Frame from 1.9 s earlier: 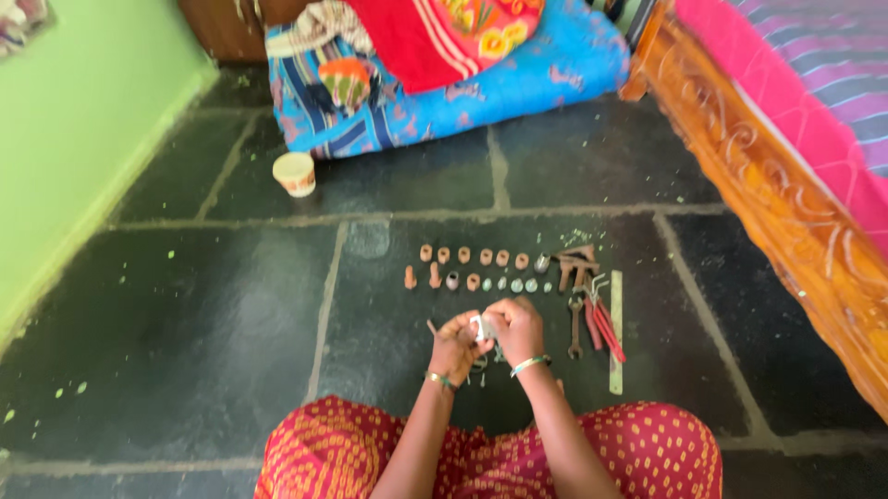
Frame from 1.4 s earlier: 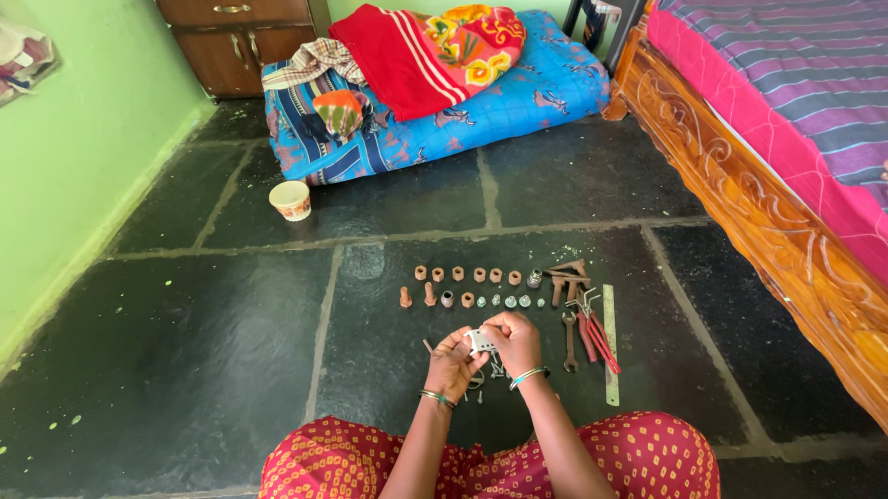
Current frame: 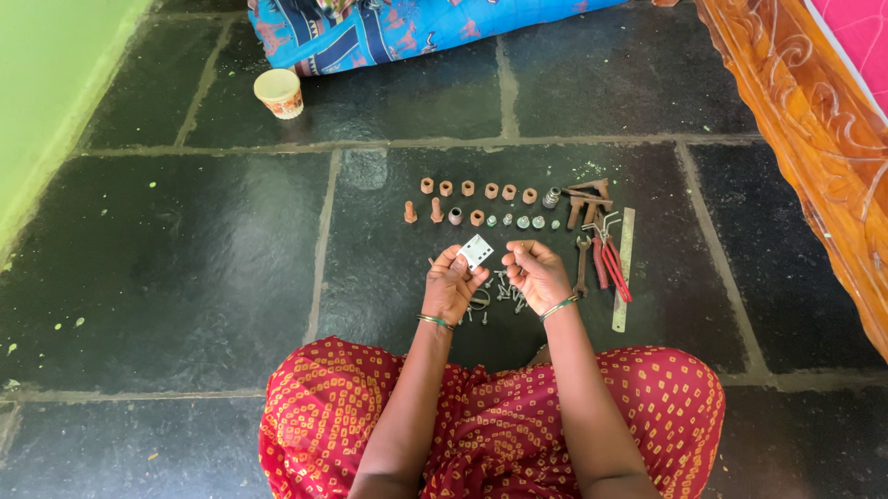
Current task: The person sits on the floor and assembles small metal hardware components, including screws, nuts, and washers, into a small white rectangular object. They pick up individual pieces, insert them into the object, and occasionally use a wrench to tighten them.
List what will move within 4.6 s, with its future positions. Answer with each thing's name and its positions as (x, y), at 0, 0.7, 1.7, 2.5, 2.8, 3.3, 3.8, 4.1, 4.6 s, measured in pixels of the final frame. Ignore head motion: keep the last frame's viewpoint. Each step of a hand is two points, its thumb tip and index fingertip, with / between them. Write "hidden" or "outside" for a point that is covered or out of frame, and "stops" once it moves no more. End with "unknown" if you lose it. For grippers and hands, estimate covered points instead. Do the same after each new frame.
small white rectangular block with holes: (476, 251) (481, 252) (487, 255) (492, 262) (492, 265) (492, 263) (493, 262) (487, 259) (483, 252)
left hand: (462, 256)/(462, 250) (466, 256)/(469, 251) (473, 259)/(475, 252) (480, 266)/(484, 260) (480, 268)/(484, 260) (480, 267)/(482, 259) (480, 265)/(483, 259) (472, 265)/(475, 257) (467, 256)/(470, 250)
right hand: (519, 249)/(514, 247) (512, 250)/(510, 250) (510, 252)/(512, 249) (504, 262)/(510, 257) (506, 262)/(508, 260) (508, 262)/(510, 260) (507, 262)/(509, 260) (517, 255)/(511, 253) (521, 257)/(513, 248)

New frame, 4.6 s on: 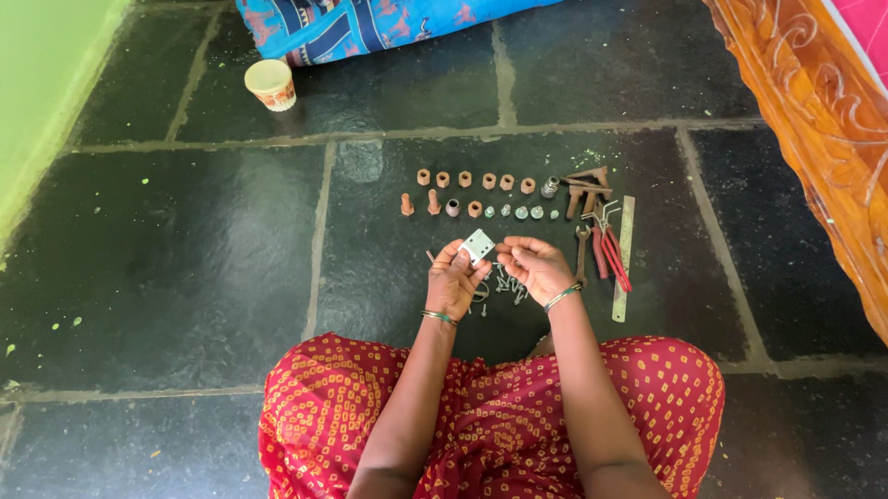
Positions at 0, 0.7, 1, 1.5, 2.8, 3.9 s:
right hand: (516, 250)/(508, 240) (517, 246)/(512, 241) (508, 245)/(502, 246) (499, 248)/(500, 251) (498, 253)/(498, 256) (504, 255)/(495, 253)

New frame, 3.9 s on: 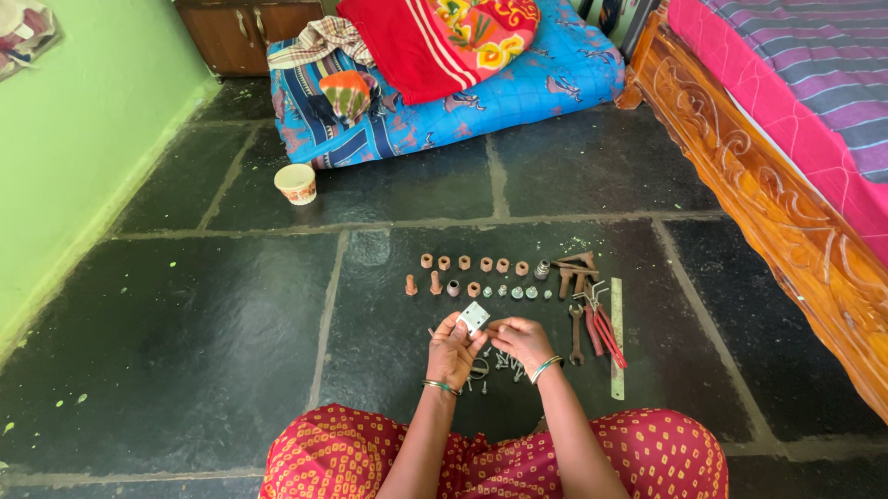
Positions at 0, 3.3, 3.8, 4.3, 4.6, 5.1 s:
small white rectangular block with holes: (473, 317) hidden hidden (469, 231) (477, 239) (482, 283)
left hand: (460, 322)/(461, 316) (419, 246)/(431, 263) (432, 235)/(434, 242) (482, 232)/(477, 220) (473, 236)/(474, 227) (472, 285)/(474, 271)

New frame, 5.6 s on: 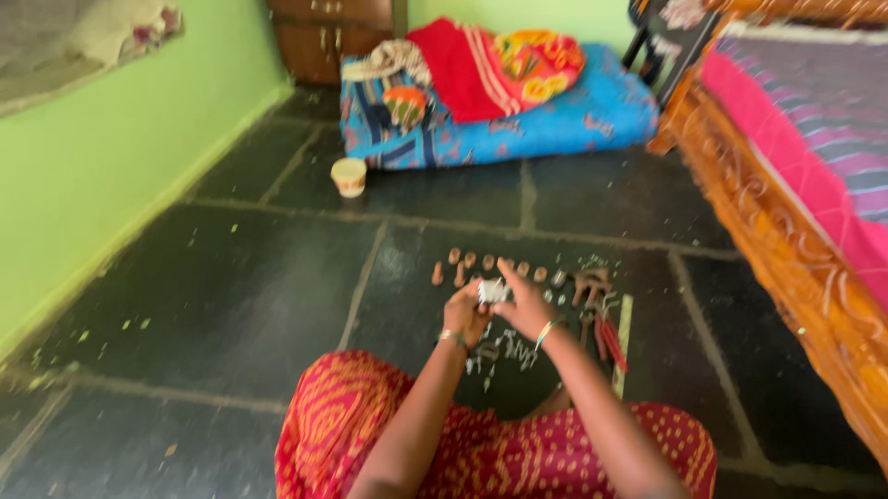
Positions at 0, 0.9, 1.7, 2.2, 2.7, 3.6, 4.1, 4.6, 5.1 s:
small white rectangular block with holes: (493, 291) (490, 299) (500, 303) (577, 259) (626, 295) (615, 306) (614, 310) (619, 304) (566, 273)
left hand: (477, 293)/(483, 278) (477, 300)/(481, 291) (486, 301)/(493, 296) (482, 301)/(488, 299) (480, 305)/(486, 302) (482, 304)/(487, 302) (481, 306)/(486, 305) (482, 305)/(487, 304) (496, 303)/(498, 301)
right hand: (497, 309)/(503, 261) (509, 310)/(518, 270) (504, 309)/(508, 269) (577, 274)/(585, 251) (621, 302)/(630, 289) (617, 315)/(618, 299) (616, 318)/(614, 304) (622, 313)/(623, 295) (571, 285)/(572, 267)

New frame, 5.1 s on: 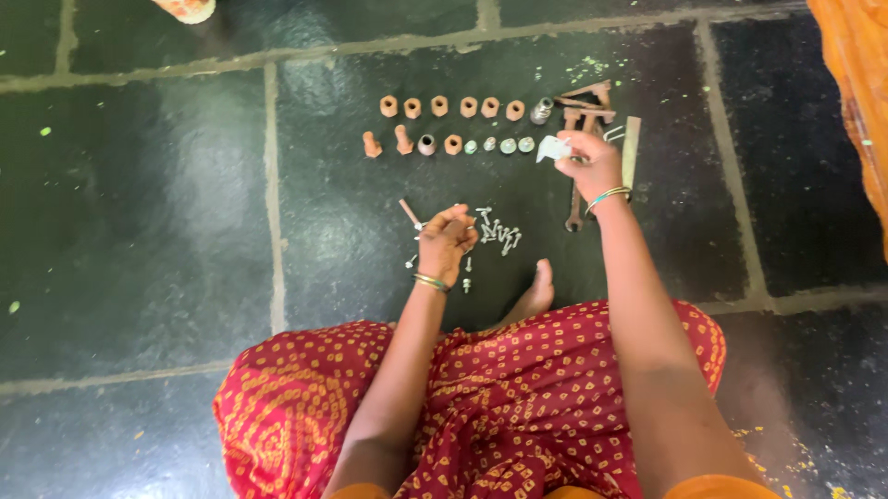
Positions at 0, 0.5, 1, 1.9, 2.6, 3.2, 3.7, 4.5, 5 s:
small white rectangular block with holes: (554, 148) (477, 202) (467, 209) (462, 207) (462, 207) (462, 207) (451, 211) (462, 217) (464, 214)
left hand: (461, 216)/(463, 209) (462, 213)/(457, 204) (467, 211)/(460, 203) (451, 211)/(452, 209) (449, 211)/(454, 216) (449, 212)/(454, 215) (439, 211)/(441, 209) (451, 213)/(453, 208) (452, 215)/(454, 209)
right hand: (560, 166)/(561, 139) (483, 217)/(484, 186) (477, 220)/(470, 194) (471, 223)/(467, 198) (467, 224)/(466, 199) (465, 226)/(465, 200) (472, 213)/(463, 196) (469, 215)/(466, 203) (461, 229)/(462, 209)

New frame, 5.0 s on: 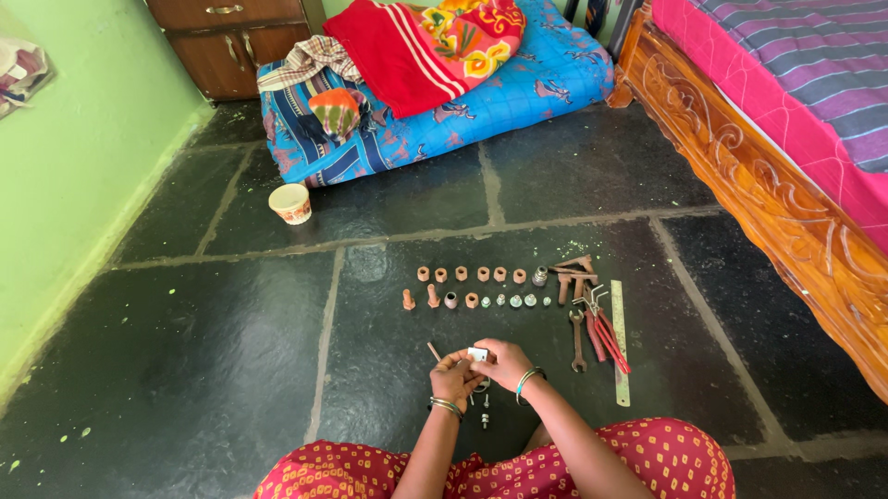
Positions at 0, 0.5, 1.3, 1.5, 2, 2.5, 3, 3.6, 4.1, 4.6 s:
small white rectangular block with holes: (477, 355) (478, 354) (480, 357) (481, 360) (485, 365) (488, 369) (488, 374) (584, 316) (617, 315) (607, 321)
right hand: (475, 365)/(475, 349) (472, 362)/(475, 349) (474, 373)/(479, 346) (481, 357)/(481, 342) (499, 365)/(476, 351) (498, 378)/(479, 358) (500, 384)/(485, 366) (589, 331)/(582, 314) (620, 328)/(621, 307) (613, 332)/(609, 313)

